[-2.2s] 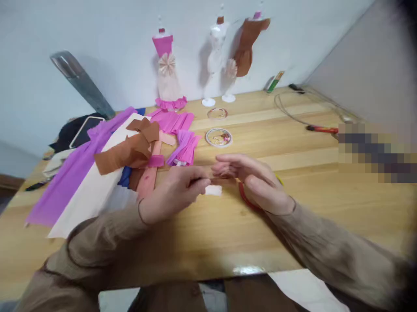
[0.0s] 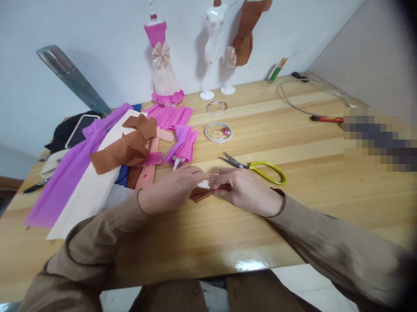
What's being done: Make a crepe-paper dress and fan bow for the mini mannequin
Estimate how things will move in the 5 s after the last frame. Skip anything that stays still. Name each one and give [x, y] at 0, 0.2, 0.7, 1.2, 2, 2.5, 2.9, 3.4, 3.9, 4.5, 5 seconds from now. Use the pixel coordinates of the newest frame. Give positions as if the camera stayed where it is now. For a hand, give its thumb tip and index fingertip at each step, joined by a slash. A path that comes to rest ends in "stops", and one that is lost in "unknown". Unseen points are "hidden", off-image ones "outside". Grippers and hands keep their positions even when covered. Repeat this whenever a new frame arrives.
brown pleated crepe paper: [202, 194] [205, 188] [208, 186] [206, 189] [201, 190] [200, 190] [204, 189] [203, 188] [205, 185] [205, 181] [207, 181]
cream pleated crepe paper: [205, 184] [207, 181] [211, 177] [205, 178] [200, 180] [199, 179] [203, 179] [202, 178] [203, 178] [202, 177] [206, 175]
left hand: [187, 186]/[209, 185] [198, 187]/[213, 182] [204, 189]/[203, 190] [195, 188]/[194, 187] [170, 206]/[165, 213] [173, 189]/[174, 199] [197, 179]/[207, 171] [196, 176]/[208, 173] [200, 178]/[208, 173] [201, 181]/[210, 172] [198, 183]/[209, 168]
right hand: [217, 189]/[215, 195] [218, 185]/[215, 189] [218, 184]/[214, 188] [220, 187]/[216, 186] [217, 184]/[215, 189] [216, 184]/[215, 189] [215, 184]/[215, 190] [214, 181]/[216, 188] [214, 180]/[213, 185] [214, 180]/[210, 180] [216, 185]/[204, 167]

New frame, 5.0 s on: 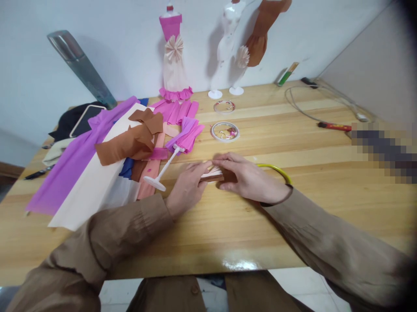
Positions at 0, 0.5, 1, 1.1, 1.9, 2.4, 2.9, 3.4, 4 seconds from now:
brown pleated crepe paper: [212, 179] [213, 178] [211, 179] [211, 179] [217, 179] [211, 187] [216, 177] [218, 183] [218, 184]
cream pleated crepe paper: [212, 172] [211, 173] [210, 176] [210, 175] [216, 186] [211, 192] [215, 185] [217, 191] [221, 180]
left hand: [202, 180]/[214, 166] [203, 179]/[214, 165] [203, 179]/[210, 174] [203, 179]/[208, 179] [215, 185]/[206, 192] [216, 188]/[206, 195] [218, 181]/[213, 189] [217, 187]/[210, 193] [217, 182]/[215, 182]
right hand: [221, 184]/[210, 165] [214, 181]/[208, 171] [214, 177]/[214, 181] [214, 177]/[214, 181] [232, 182]/[226, 166] [220, 184]/[218, 188] [225, 177]/[216, 161] [234, 182]/[217, 166] [219, 183]/[223, 186]

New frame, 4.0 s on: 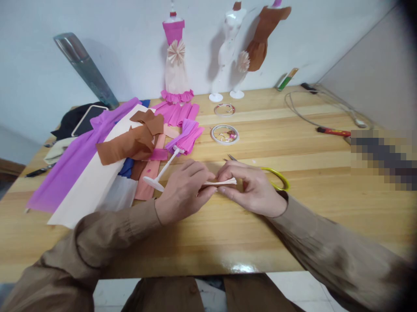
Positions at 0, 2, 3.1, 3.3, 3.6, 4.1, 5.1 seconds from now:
brown pleated crepe paper: [216, 185] [191, 155] [187, 142] [180, 148] [178, 154] [142, 119] [143, 121]
cream pleated crepe paper: [220, 182] [197, 157] [191, 135] [183, 140] [183, 146] [150, 118] [153, 122]
scissors with red and yellow handles: [262, 171] [235, 163] [208, 117] [206, 119] [194, 131] [189, 137] [183, 152]
left hand: [215, 184]/[213, 184] [199, 158]/[197, 164] [178, 147]/[183, 152] [181, 148]/[184, 141] [175, 155]/[168, 163] [153, 115]/[151, 132] [156, 122]/[151, 134]
right hand: [217, 185]/[222, 188] [241, 174]/[236, 157] [175, 144]/[192, 95] [178, 143]/[192, 99] [171, 153]/[177, 114] [178, 151]/[173, 125] [173, 163]/[176, 137]

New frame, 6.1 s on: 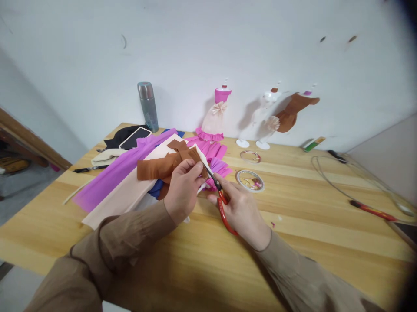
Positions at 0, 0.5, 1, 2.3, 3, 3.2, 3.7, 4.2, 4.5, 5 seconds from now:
brown pleated crepe paper: [197, 159] [201, 163] [206, 169] [212, 175] [213, 176] [214, 177] [216, 177] [211, 172] stops
cream pleated crepe paper: [204, 161] [206, 162] [212, 168] [220, 177] [220, 182] [220, 182] [221, 180] [217, 175] stops
scissors with red and yellow handles: [220, 190] [221, 189] [222, 191] [224, 194] [224, 192] [225, 190] [226, 190] [255, 183] [260, 202] [239, 224]
left hand: [208, 162]/[196, 171] [210, 166]/[200, 173] [216, 171]/[207, 177] [222, 179]/[212, 187] [223, 180]/[211, 187] [223, 183]/[212, 189] [224, 184]/[215, 189] [219, 176]/[211, 183] [219, 173]/[207, 181] [220, 173]/[210, 180]
right hand: [209, 192]/[213, 174] [209, 194]/[209, 183] [209, 196]/[210, 181] [213, 194]/[211, 195] [212, 195]/[210, 188] [213, 194]/[212, 189] [215, 193]/[214, 194] [245, 180]/[232, 185] [248, 206]/[240, 199] [244, 214]/[237, 213]

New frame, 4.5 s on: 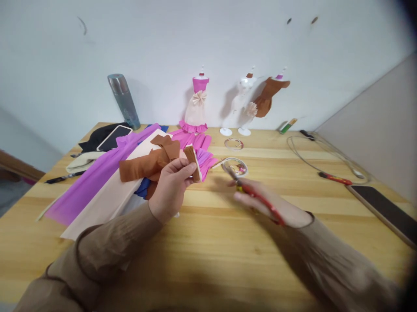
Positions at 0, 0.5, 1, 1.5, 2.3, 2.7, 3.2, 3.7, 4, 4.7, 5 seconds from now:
brown pleated crepe paper: [192, 162] [193, 162] [193, 162] [197, 166] [214, 137] [211, 135] [221, 145] [230, 154] [236, 167] [229, 158] [228, 157]
cream pleated crepe paper: [197, 164] [199, 164] [198, 165] [204, 167] [221, 138] [218, 137] [226, 148] [230, 148] [236, 162] [234, 153] [235, 152]
scissors with red and yellow handles: [241, 186] [224, 210] stops
left hand: [200, 164]/[190, 174] [201, 164]/[192, 173] [201, 165]/[190, 174] [206, 168]/[194, 176] [221, 140]/[215, 151] [218, 138]/[212, 148] [227, 149]/[219, 156] [221, 162]/[216, 167] [220, 169]/[220, 175] [239, 166]/[236, 160] [239, 163]/[236, 155]
right hand: [232, 191]/[226, 186] [230, 199]/[224, 199] [225, 157]/[225, 161] [239, 153]/[241, 160] [236, 154]/[236, 160] [233, 161]/[241, 167] [235, 157]/[237, 163] [236, 171]/[233, 128] [228, 167]/[226, 151] [238, 153]/[241, 155] [241, 155]/[241, 156]

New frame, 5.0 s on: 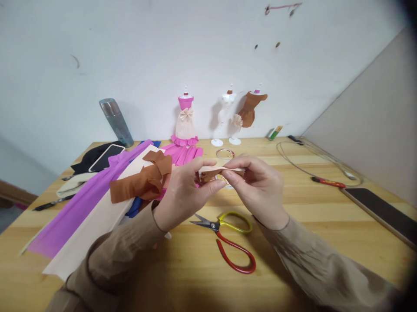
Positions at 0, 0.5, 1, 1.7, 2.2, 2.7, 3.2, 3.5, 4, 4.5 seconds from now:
brown pleated crepe paper: [212, 174] [213, 177] [222, 178] [226, 189] [224, 208] [221, 181] [214, 172] [213, 172] [218, 175] [223, 184]
cream pleated crepe paper: [218, 169] [218, 173] [221, 172] [226, 180] [228, 196] [220, 169] [214, 157] [213, 156] [218, 164] [216, 179]
left hand: [222, 180]/[219, 172] [216, 175]/[217, 179] [216, 178]/[216, 178] [215, 182]/[217, 184] [217, 190]/[218, 200] [206, 171]/[209, 173] [199, 166]/[205, 170] [199, 166]/[206, 169] [205, 170]/[209, 174] [209, 176]/[214, 183]
right hand: [224, 171]/[225, 173] [222, 174]/[223, 175] [217, 181]/[219, 170] [231, 168]/[231, 176] [225, 177]/[229, 186] [228, 176]/[222, 183] [214, 179]/[223, 186] [210, 183]/[218, 189] [231, 174]/[236, 166] [222, 182]/[218, 186]

